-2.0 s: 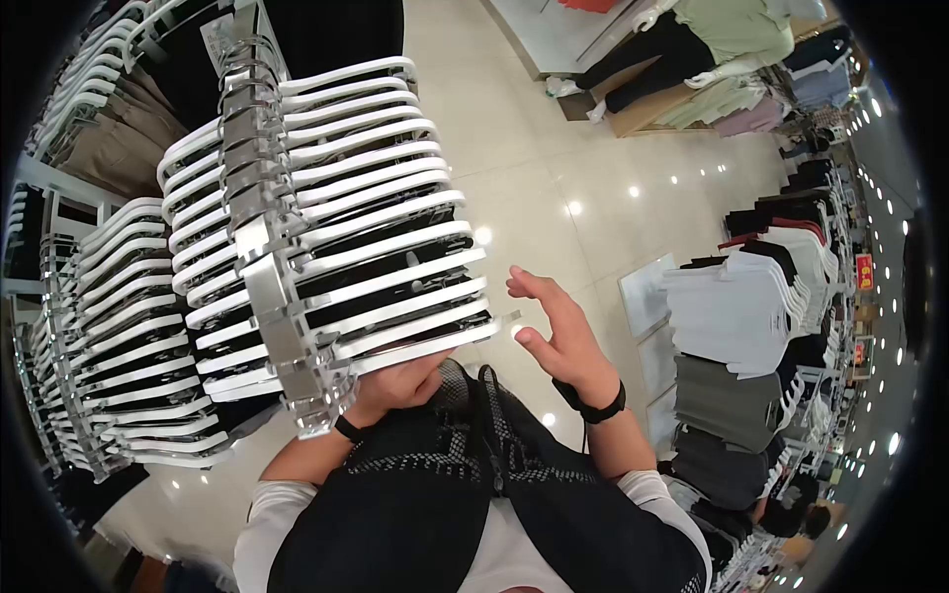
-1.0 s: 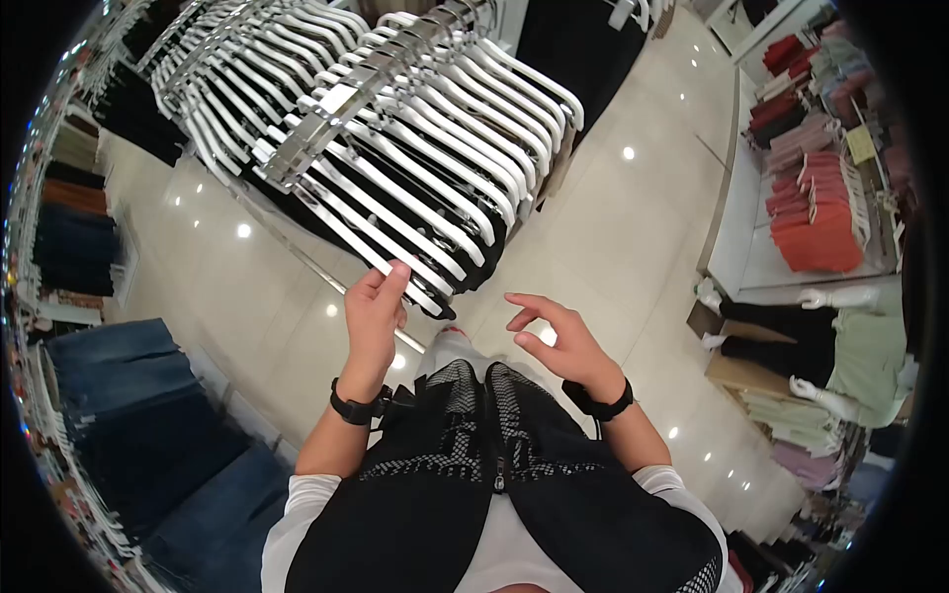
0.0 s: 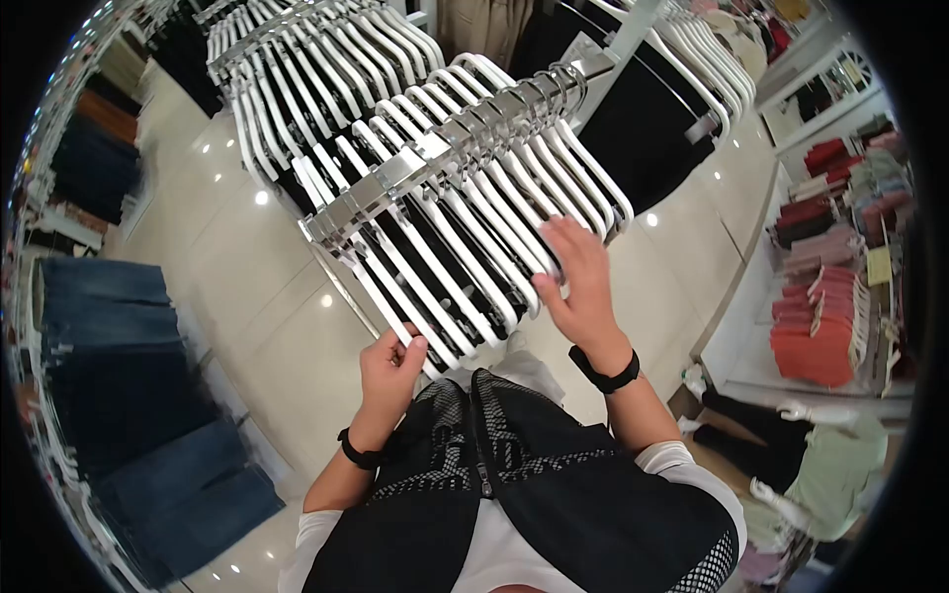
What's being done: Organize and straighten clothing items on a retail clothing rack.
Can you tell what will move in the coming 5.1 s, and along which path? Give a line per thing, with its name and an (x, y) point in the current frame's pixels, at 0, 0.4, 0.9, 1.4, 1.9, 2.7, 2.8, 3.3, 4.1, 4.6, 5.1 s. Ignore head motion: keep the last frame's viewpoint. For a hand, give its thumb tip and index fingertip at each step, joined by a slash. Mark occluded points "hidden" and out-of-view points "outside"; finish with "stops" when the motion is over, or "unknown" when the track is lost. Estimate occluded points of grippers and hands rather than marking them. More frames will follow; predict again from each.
white clip hanger with black shorts: (371, 289) (364, 296) (365, 295) (365, 297) (354, 287) (343, 259) (355, 266) (347, 268) (356, 281) stops
bunch of white hangers with black and khaki shorts: (482, 215) (483, 209) (471, 213) (467, 213) (464, 207) (484, 213) (482, 213) (480, 218) (480, 215) (470, 206) (463, 200)
left hand: (421, 337)/(421, 335) (433, 353)/(389, 332) (468, 355)/(441, 322) (469, 352)/(442, 319) (371, 319)/(368, 306) (365, 297)/(372, 309) (378, 295)/(383, 306) (398, 313)/(333, 268) (464, 333)/(389, 300) (498, 326)/(429, 302) (497, 337)/(448, 300)
right hand: (540, 276)/(546, 228) (617, 221)/(629, 179) (613, 219)/(611, 176) (611, 218)/(609, 176) (610, 216)/(607, 176) (556, 265)/(563, 219) (537, 283)/(548, 234) (465, 337)/(457, 288) (513, 337)/(484, 306) (534, 318)/(503, 288) (526, 318)/(497, 283)

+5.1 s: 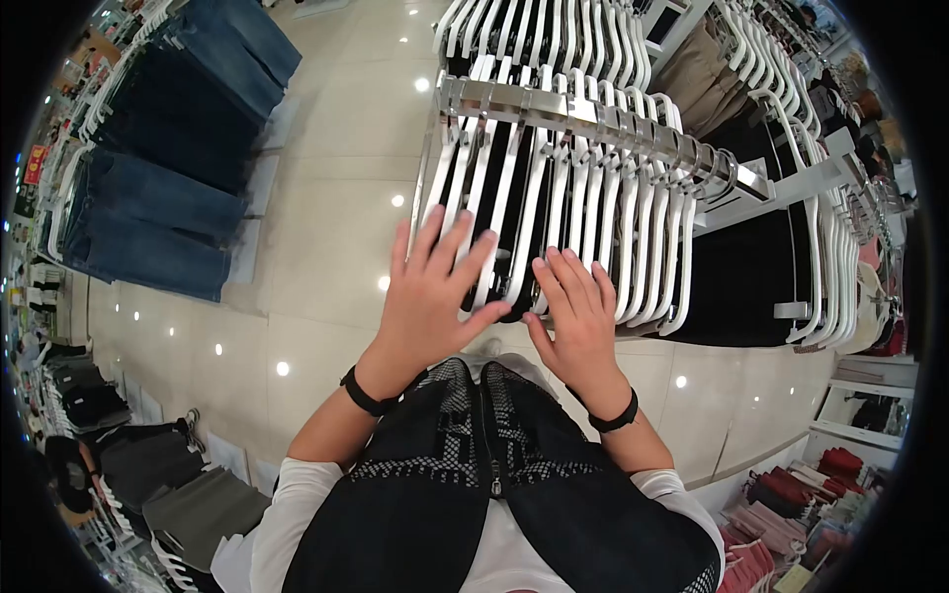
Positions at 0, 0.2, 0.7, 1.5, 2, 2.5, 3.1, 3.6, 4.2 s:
white clip hanger with black shorts: (440, 170) (443, 156) (444, 147) (437, 174) stops
bunch of white hangers with black and khaki shorts: (571, 193) (567, 190) (551, 186) (568, 186) (586, 197) (595, 202) (575, 198) (572, 196) (581, 201)
left hand: (498, 304)/(492, 236) (492, 319)/(509, 269) (462, 297)/(493, 264) (511, 325)/(546, 276) (527, 309)/(550, 268) (540, 306)/(563, 271) (552, 307)/(573, 262) (542, 320)/(583, 281) (547, 314)/(589, 278)
right hand: (534, 316)/(540, 263) (531, 309)/(540, 255) (534, 295)/(544, 239) (574, 293)/(561, 257) (580, 337)/(581, 284) (587, 351)/(597, 300) (586, 335)/(610, 294) (571, 338)/(625, 305) (603, 333)/(654, 305)

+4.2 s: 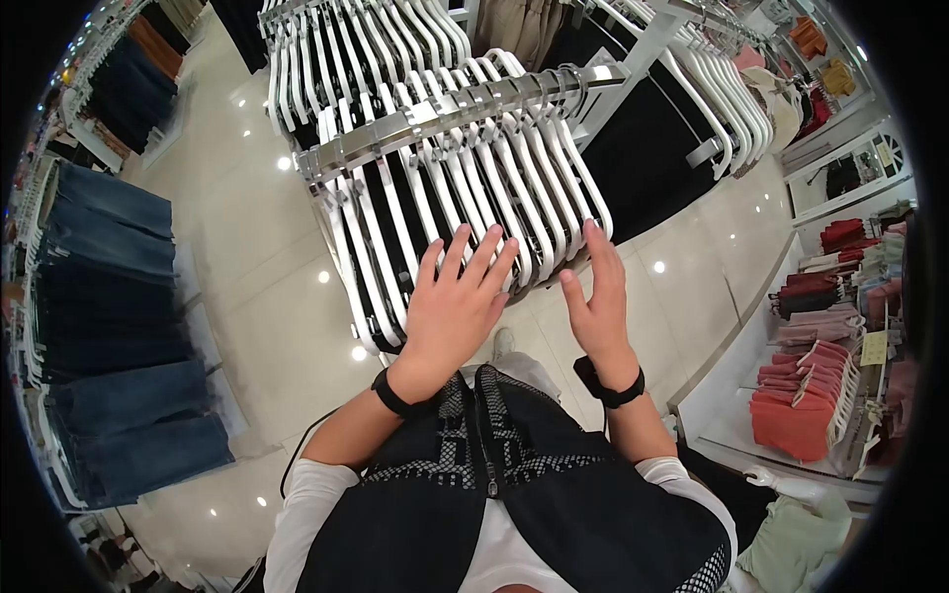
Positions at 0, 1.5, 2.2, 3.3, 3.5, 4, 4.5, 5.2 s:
white clip hanger with black shorts: (337, 237) (341, 257) stops
bunch of white hangers with black and khaki shorts: (467, 185) (493, 192) (481, 198) (479, 192) (469, 193) (460, 195) (472, 193) (526, 184)
left hand: (500, 293)/(513, 242) (459, 347)/(424, 321) (605, 251)/(602, 200) (533, 252)/(500, 207) (498, 266)/(450, 235) (498, 271)/(451, 234) (545, 284)/(546, 247) (726, 197)/(705, 142)
right hand: (555, 278)/(581, 228) (611, 229)/(597, 202) (610, 232)/(616, 175) (596, 234)/(587, 190) (594, 234)/(586, 190) (597, 232)/(585, 190) (632, 257)/(640, 221) (722, 244)/(728, 218)

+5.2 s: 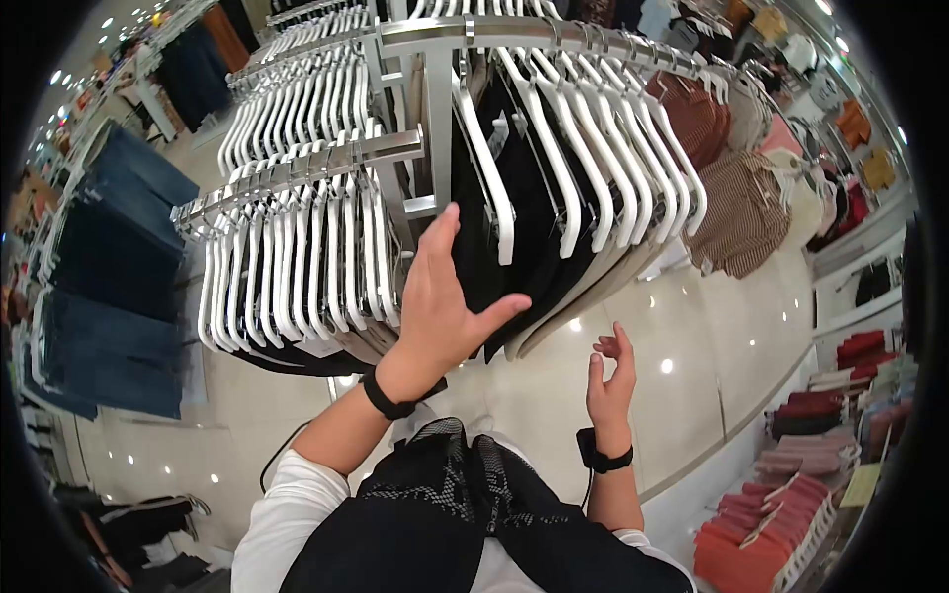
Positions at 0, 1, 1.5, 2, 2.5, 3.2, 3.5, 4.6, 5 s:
white hanger with black skirt: (482, 156) (480, 112) (510, 118) (484, 145) (482, 122) (479, 133) (482, 116) (511, 130) (511, 130)
white hanger with black skirt: (549, 148) (549, 148) (509, 129) (499, 131) (512, 114) (519, 139) (514, 117) (562, 119) (562, 119)
white hanger with black skirt: (578, 148) (578, 148) (543, 135) (519, 125) (535, 113) (544, 138) (525, 127) (553, 123) (560, 121)
white hanger with black skirt: (602, 145) (602, 145) (602, 145) (602, 145) (569, 109) (573, 134) (548, 127) (565, 123) (566, 122)
white hanger with khaki skirt: (623, 145) (623, 145) (623, 145) (623, 145) (623, 145) (601, 134) (570, 126) (587, 123) (591, 122)
white hanger with khaki skirt: (644, 145) (644, 145) (644, 145) (644, 145) (644, 145) (632, 132) (648, 134) (621, 126) (626, 126)
white hanger with khaki skirt: (661, 148) (661, 148) (661, 148) (661, 148) (649, 122) (656, 132) (663, 135) (641, 130) (646, 130)
white hanger with khaki skirt: (681, 154) (681, 154) (655, 130) (658, 120) (668, 121) (677, 133) (688, 132) (684, 139) (684, 140)
left hand: (518, 289)/(455, 210) (577, 247)/(553, 188) (591, 221)/(544, 176) (543, 218)/(515, 182) (553, 222)/(553, 178) (603, 235)/(604, 187) (553, 204)/(568, 160) (625, 207)/(634, 168) (629, 208)/(635, 170)
right hand: (597, 355)/(615, 322) (686, 249)/(712, 220) (701, 222)/(703, 183) (700, 219)/(697, 173) (681, 206)/(684, 167) (642, 227)/(629, 178) (676, 223)/(678, 176) (695, 226)/(691, 188) (699, 225)/(701, 187)

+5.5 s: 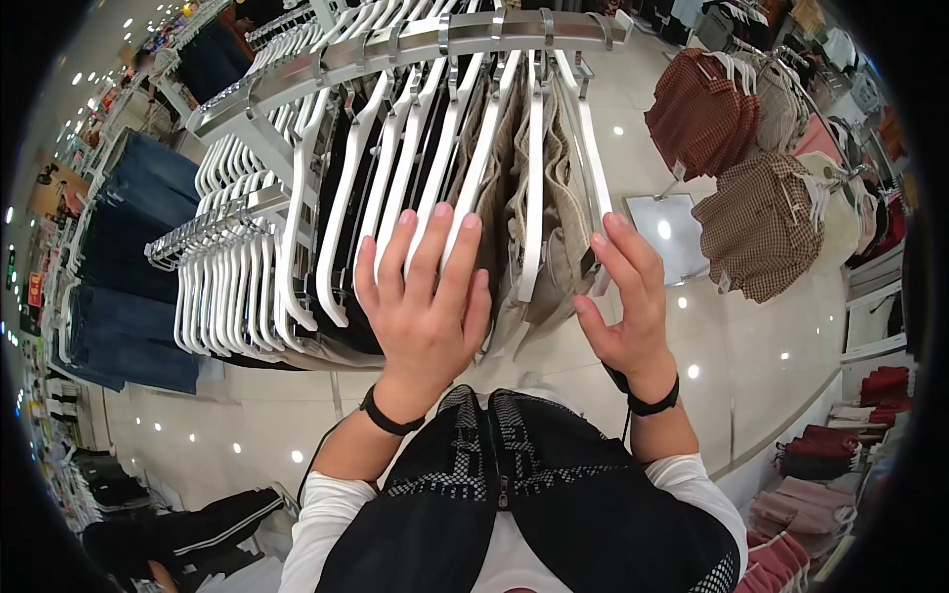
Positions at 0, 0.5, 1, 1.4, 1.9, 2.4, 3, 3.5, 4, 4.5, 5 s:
white hanger with black skirt: (297, 193) (297, 193) (297, 193) (297, 193) (297, 193) (297, 193) (297, 193) (302, 196) (278, 201) (276, 194) (282, 199)
white hanger with black skirt: (348, 170) (348, 170) (348, 170) (349, 175) (354, 177) (354, 177) (352, 185) (355, 175) (345, 175) (325, 183) (328, 185)
white hanger with black skirt: (385, 163) (386, 170) (387, 179) (390, 162) (393, 162) (393, 162) (393, 162) (393, 162) (372, 162) (383, 176) (334, 187)
white hanger with black skirt: (409, 156) (413, 161) (428, 172) (423, 148) (423, 148) (423, 148) (423, 148) (423, 148) (408, 150) (427, 168) (399, 175)
white hanger with khaki skirt: (443, 148) (450, 151) (472, 159) (465, 140) (465, 140) (465, 140) (465, 140) (465, 140) (453, 143) (473, 160) (459, 167)
white hanger with khaki skirt: (483, 148) (514, 157) (520, 156) (514, 135) (517, 134) (518, 130) (510, 135) (492, 142) (440, 142) (461, 158) (434, 169)
white hanger with khaki skirt: (535, 163) (557, 148) (556, 153) (550, 135) (556, 129) (559, 132) (550, 135) (512, 142) (439, 143) (465, 159) (437, 168)
left hand: (474, 275)/(468, 218) (483, 291)/(464, 230) (515, 306)/(503, 248) (419, 299)/(368, 251) (440, 327)/(382, 294) (441, 338)/(388, 308) (385, 321)/(335, 291) (352, 319)/(304, 291) (377, 323)/(266, 264) (320, 303)/(289, 269) (330, 301)/(300, 265)
right hand: (579, 293)/(593, 237) (558, 289)/(561, 243) (531, 299)/(515, 252) (543, 296)/(528, 252) (558, 306)/(536, 269) (563, 306)/(540, 272) (561, 305)/(535, 273) (514, 338)/(481, 311) (421, 322)/(392, 283) (443, 320)/(407, 274) (408, 315)/(399, 263)

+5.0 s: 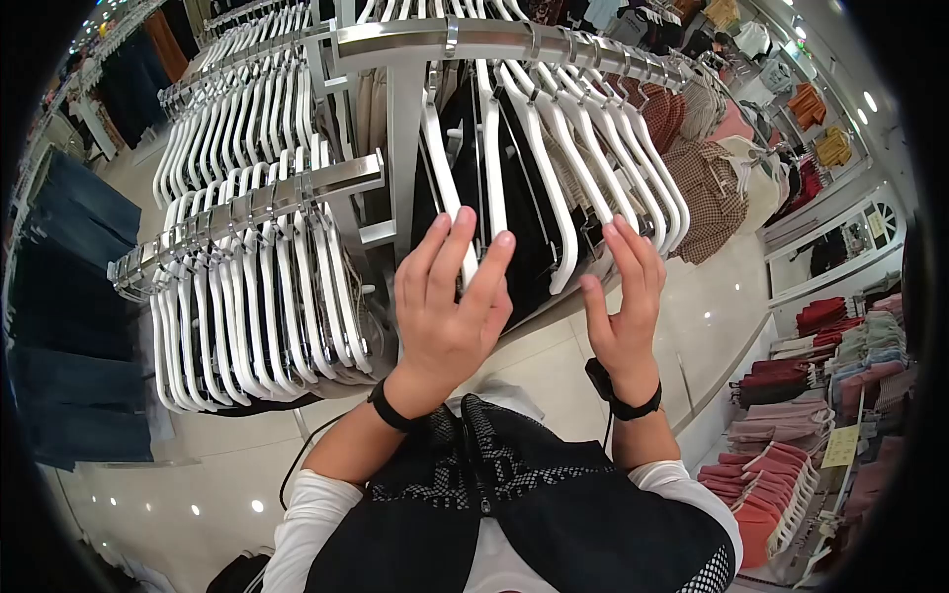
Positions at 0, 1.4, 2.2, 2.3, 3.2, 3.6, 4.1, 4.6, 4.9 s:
white hanger with black skirt: (440, 163) (450, 149) (457, 180) (478, 178) (460, 176) stops
white hanger with black skirt: (492, 156) (488, 151) (502, 157) (519, 156) (503, 153) stops
white hanger with black skirt: (574, 156) (583, 161) (557, 148) (569, 148) (551, 144) (552, 132) (531, 132) stops
white hanger with khaki skirt: (601, 156) (602, 158) (597, 150) (611, 151) (588, 141) (589, 127) (589, 134) (584, 127) (584, 127)
white hanger with khaki skirt: (623, 156) (626, 156) (626, 156) (626, 156) (604, 141) (605, 128) (599, 129) stops
white hanger with khaki skirt: (644, 156) (654, 156) (644, 154) (644, 154) (623, 141) (622, 128) (607, 132) (600, 128) (589, 127)
white hanger with khaki skirt: (660, 160) (666, 158) (655, 149) (655, 149) (646, 139) (641, 131) (625, 143) stops
left hand: (492, 282)/(503, 235) (545, 280)/(513, 220) (573, 253)/(569, 218) (603, 256)/(599, 219) (618, 250)/(629, 213) (646, 253)/(639, 215) (632, 255)/(638, 218) (645, 266)/(645, 249) (635, 251)/(637, 245)
right hand: (586, 278)/(606, 227) (667, 254)/(682, 214) (699, 223)/(693, 190) (697, 222)/(687, 189) (668, 220)/(658, 187) (646, 210)/(648, 188) (649, 186)/(645, 166) (639, 179)/(633, 154) (633, 157)/(627, 129)

